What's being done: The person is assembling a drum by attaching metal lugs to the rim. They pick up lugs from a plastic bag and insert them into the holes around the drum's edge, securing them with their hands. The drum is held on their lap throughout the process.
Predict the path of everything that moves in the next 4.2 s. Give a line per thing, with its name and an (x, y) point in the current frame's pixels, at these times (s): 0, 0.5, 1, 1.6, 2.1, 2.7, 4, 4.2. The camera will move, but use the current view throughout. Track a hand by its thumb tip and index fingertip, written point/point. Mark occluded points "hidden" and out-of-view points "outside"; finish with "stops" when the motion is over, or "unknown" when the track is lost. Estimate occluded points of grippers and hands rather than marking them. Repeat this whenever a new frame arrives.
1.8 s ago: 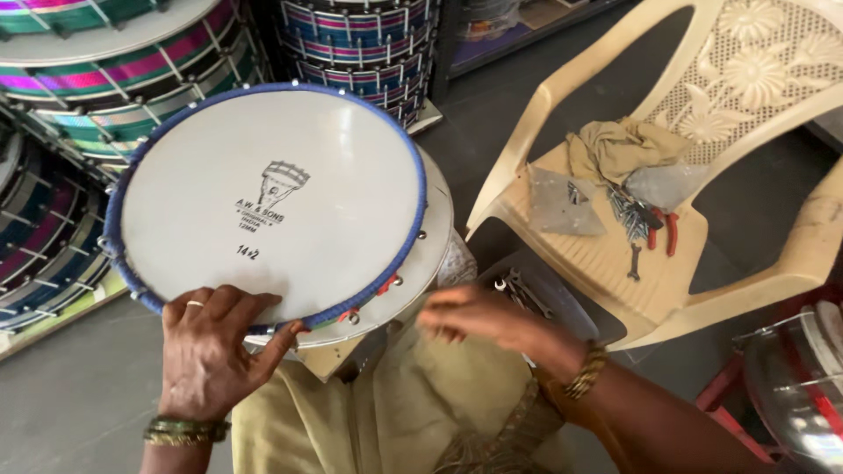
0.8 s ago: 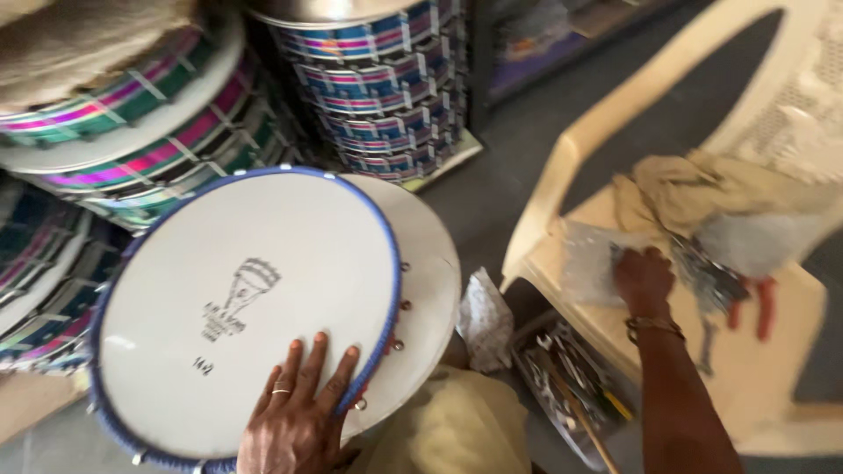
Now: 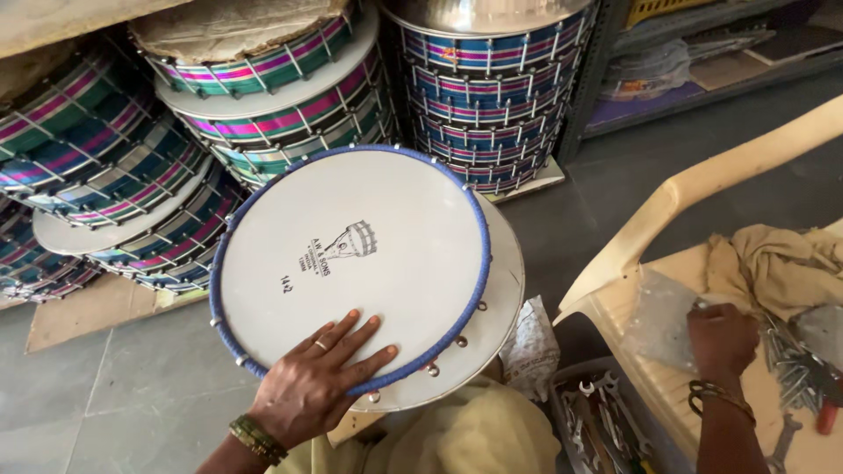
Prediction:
blue-rimmed white drum: (350, 267) (342, 276) (303, 285) (308, 279) stops
metal hook lug: hidden (696, 288) (467, 327) (356, 286) (335, 278) (335, 278) (330, 279) (328, 279)
left hand: (372, 388)/(395, 345) (369, 389)/(394, 347) (360, 365)/(368, 329) (337, 276)/(345, 263) (330, 268)/(323, 265) (329, 268)/(320, 270) (325, 265)/(322, 267) (322, 266)/(318, 269)
right hand: (698, 314)/(707, 317) (683, 295)/(691, 297) (473, 326)/(467, 319) (356, 276)/(350, 281) (352, 291)/(345, 281) (366, 298)/(346, 279) (338, 304)/(348, 287) (339, 301)/(347, 279)

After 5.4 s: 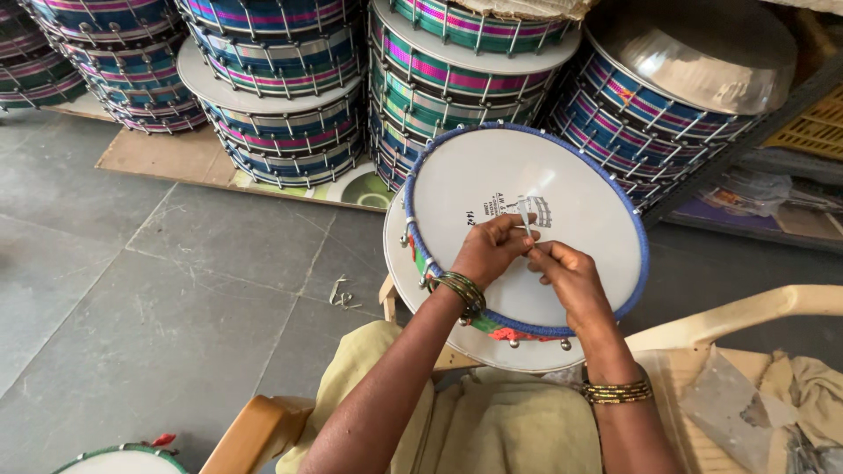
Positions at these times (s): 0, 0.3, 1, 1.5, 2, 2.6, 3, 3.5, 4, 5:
blue-rimmed white drum: (524, 230) (524, 230) (524, 230) (524, 230) (509, 218) (509, 213) (508, 211) (514, 218) stops
metal hook lug: (528, 230) (530, 240) (521, 233) (549, 240) (518, 320) (475, 311) (471, 307) (471, 305) hidden hidden
left hand: (533, 239)/(534, 222) (536, 238)/(522, 236) (529, 230)/(517, 233) (544, 261)/(540, 251) (451, 298)/(460, 277) (453, 295)/(465, 275) (462, 312)/(470, 284) (467, 314)/(472, 295) (465, 308)/(479, 294) (484, 314)/(494, 299)
right hand: (534, 255)/(527, 258) (525, 258)/(523, 257) (539, 251)/(537, 252) (555, 243)/(549, 241) (531, 324)/(524, 317) (482, 319)/(485, 310) (474, 319)/(475, 311) (469, 337)/(478, 333) (450, 359)/(446, 348) (474, 347)/(474, 336)

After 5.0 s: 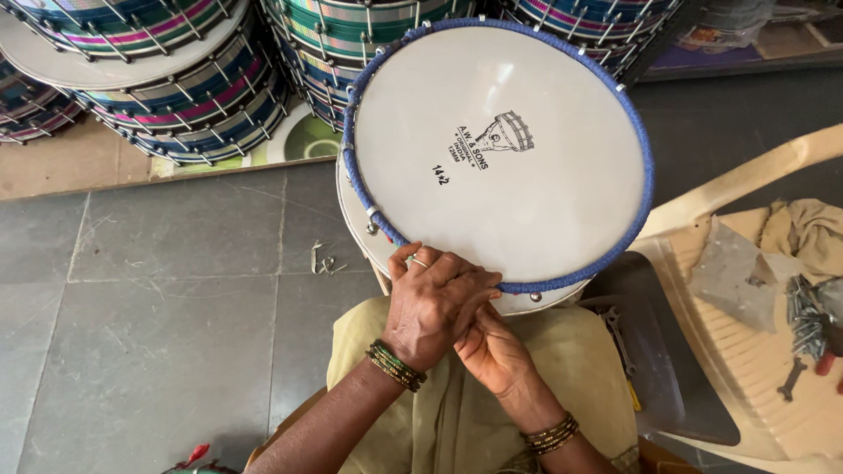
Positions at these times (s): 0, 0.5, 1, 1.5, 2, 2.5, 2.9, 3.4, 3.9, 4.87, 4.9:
right hand: (481, 306)/(477, 292) (480, 301)/(467, 294) (479, 299)/(468, 294) (488, 299)/(465, 288) (489, 298)/(473, 282) (489, 293)/(466, 285) (486, 285)/(462, 277) (492, 291)/(467, 281) (492, 300)/(473, 286) (494, 293)/(472, 279) (491, 293)/(469, 280)

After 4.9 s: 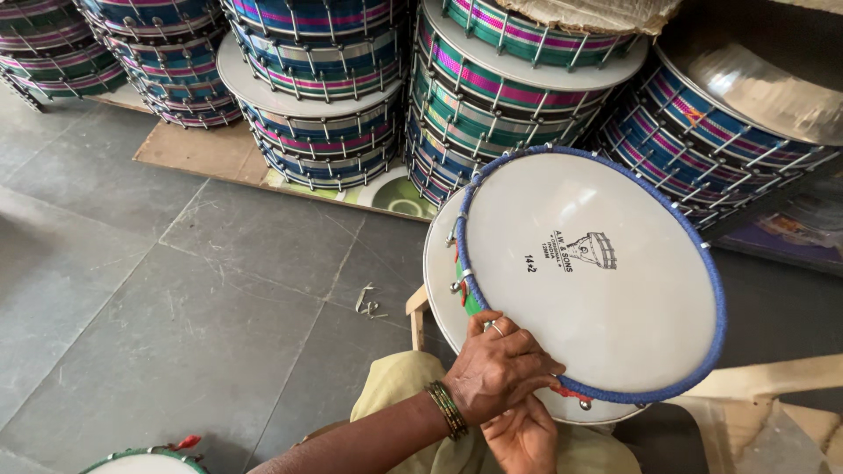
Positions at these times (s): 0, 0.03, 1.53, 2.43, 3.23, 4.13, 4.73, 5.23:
left hand: (548, 386)/(559, 367) (548, 386)/(559, 367) (571, 406)/(593, 388) (561, 411)/(592, 387) (557, 407)/(583, 387) (560, 409)/(587, 392) (558, 416)/(589, 393) (555, 422)/(590, 392)
right hand: (531, 387)/(515, 366) (529, 386)/(512, 365) (559, 403)/(535, 380) (551, 416)/(530, 395) (522, 420)/(526, 427) (547, 415)/(542, 416) (545, 407)/(536, 402) (550, 405)/(545, 405)

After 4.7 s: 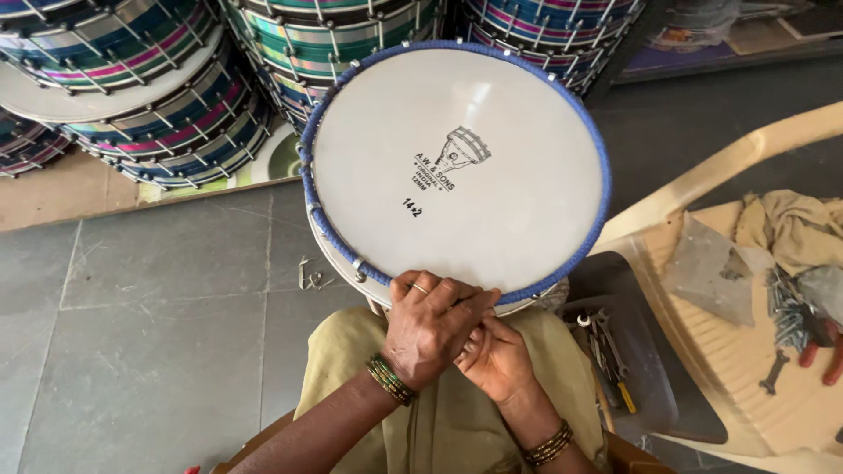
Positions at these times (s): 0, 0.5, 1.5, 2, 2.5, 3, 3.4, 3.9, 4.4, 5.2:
blue-rimmed white drum: (456, 172) (454, 172) (449, 177) (452, 185) (453, 190) (458, 193) (455, 182) (452, 186) (414, 188) (400, 183)
left hand: (477, 323)/(495, 289) (476, 329)/(495, 289) (485, 322)/(493, 297) (474, 309)/(464, 299) (470, 309)/(460, 303) (468, 311)/(458, 304) (427, 275)/(426, 296) (435, 301)/(421, 272) (452, 323)/(441, 280) (440, 314)/(431, 274)
right hand: (487, 309)/(476, 310) (489, 306)/(482, 310) (491, 312)/(487, 318) outside/(444, 454) outside outside outside (820, 344)/(820, 339) (733, 276)/(727, 269) (722, 278)/(720, 284)

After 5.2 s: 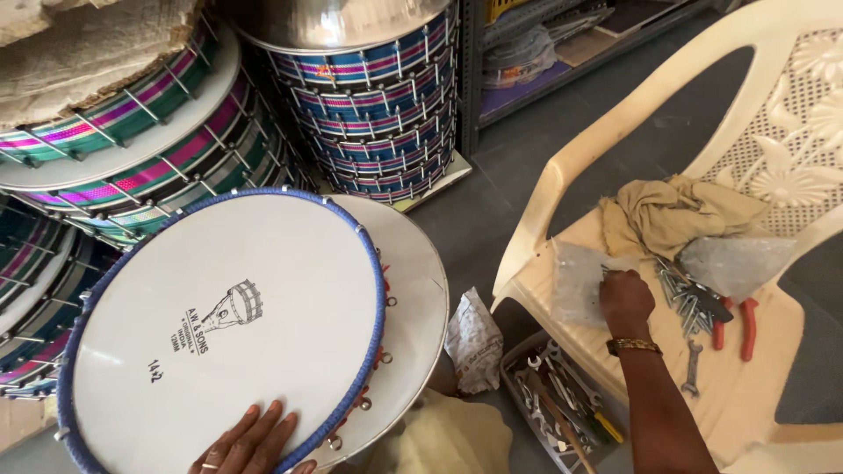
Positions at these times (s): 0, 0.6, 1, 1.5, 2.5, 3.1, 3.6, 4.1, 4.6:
blue-rimmed white drum: (221, 336) (204, 359) (200, 361) (221, 339) stops
metal hook lug: hidden (579, 250) (319, 345) (253, 303) (259, 317) (250, 319) (252, 322) stops
left hand: (306, 456)/(288, 413) (309, 461)/(288, 420) (268, 381)/(282, 355) (258, 304)/(259, 313) (257, 309)/(255, 315) (251, 308)/(247, 320) (249, 305)/(246, 324) (255, 308)/(247, 308) (253, 305)/(242, 319)
right hand: (610, 276)/(613, 280) (606, 227)/(601, 225) (328, 306)/(324, 296) (284, 316)/(273, 311) (275, 329)/(272, 320) (272, 335)/(265, 312) (269, 338)/(268, 322) (267, 344)/(274, 322) (266, 338)/(263, 324)

